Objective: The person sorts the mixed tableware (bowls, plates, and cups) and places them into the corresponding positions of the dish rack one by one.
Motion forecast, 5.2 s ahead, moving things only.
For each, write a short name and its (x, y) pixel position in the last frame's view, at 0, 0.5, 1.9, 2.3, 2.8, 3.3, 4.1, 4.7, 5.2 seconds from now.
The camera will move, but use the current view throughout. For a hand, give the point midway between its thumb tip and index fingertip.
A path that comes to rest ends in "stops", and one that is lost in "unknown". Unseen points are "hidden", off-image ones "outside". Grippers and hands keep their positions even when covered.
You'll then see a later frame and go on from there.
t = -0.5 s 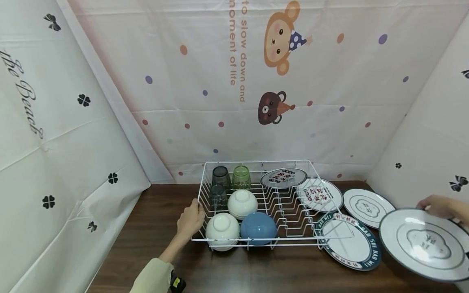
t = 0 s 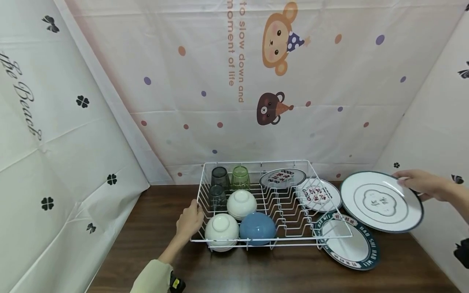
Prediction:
white plate with dark rim and flower outline: hidden (333, 177) (269, 199) (267, 200) (267, 203) (268, 196) (276, 165) (288, 172) (287, 178)
left hand: (199, 210) (199, 210) (217, 187) (238, 193) (239, 195) (241, 188) (260, 154) (284, 161) (285, 167)

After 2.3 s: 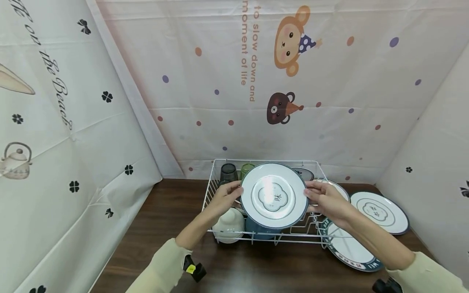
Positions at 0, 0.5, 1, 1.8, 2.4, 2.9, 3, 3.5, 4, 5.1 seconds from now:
white plate with dark rim and flower outline: (274, 196) (274, 199) (276, 193) (286, 162) (300, 169) (298, 175) (298, 177) (297, 182) (293, 182) (286, 186)
left hand: (246, 188) (247, 190) (250, 183) (269, 152) (292, 159) (293, 166) (294, 167) (292, 172) (290, 173) (252, 159)
right hand: (305, 189) (305, 190) (313, 187) (335, 213) (337, 214) (339, 211) (339, 211) (337, 202) (334, 202) (335, 198)

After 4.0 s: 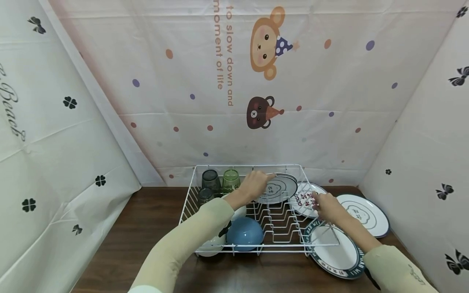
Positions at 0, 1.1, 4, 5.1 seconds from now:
plate with teal lettered rim: (334, 248) (334, 248) hidden (295, 184)
left hand: (272, 178) (233, 165) (192, 189) (191, 189)

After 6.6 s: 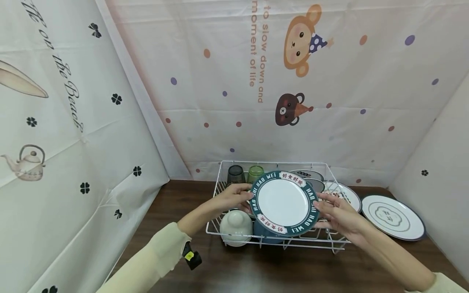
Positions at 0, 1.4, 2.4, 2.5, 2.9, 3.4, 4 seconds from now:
plate with teal lettered rim: (284, 203) (302, 180) (308, 186) (308, 185) (306, 191) (304, 196) (304, 199)
left hand: (257, 195) (289, 172) (303, 178) (304, 178) (304, 182) (302, 187) (301, 191)
right hand: (318, 200) (355, 208) stops

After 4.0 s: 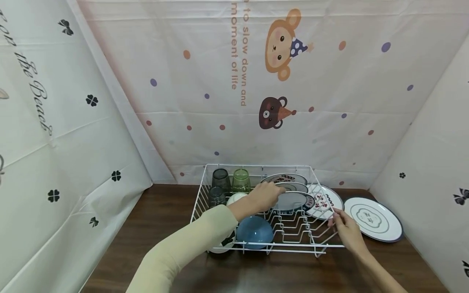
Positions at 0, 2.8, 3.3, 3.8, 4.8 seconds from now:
white plate with dark rim and flower outline: (371, 219) hidden hidden (330, 188) (278, 201)
left hand: (284, 195) (201, 186) (202, 187) (202, 187) (229, 179)

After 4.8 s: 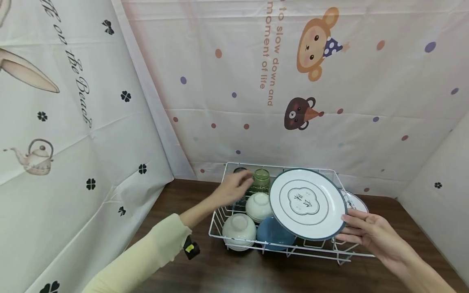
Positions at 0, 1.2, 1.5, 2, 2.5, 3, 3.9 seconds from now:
white plate with dark rim and flower outline: (306, 203) (296, 186) (309, 190) (317, 200) (319, 207) (315, 216) (319, 219)
left hand: (255, 178) (273, 177) (294, 181) (312, 194) (317, 199) (314, 207) (315, 216)

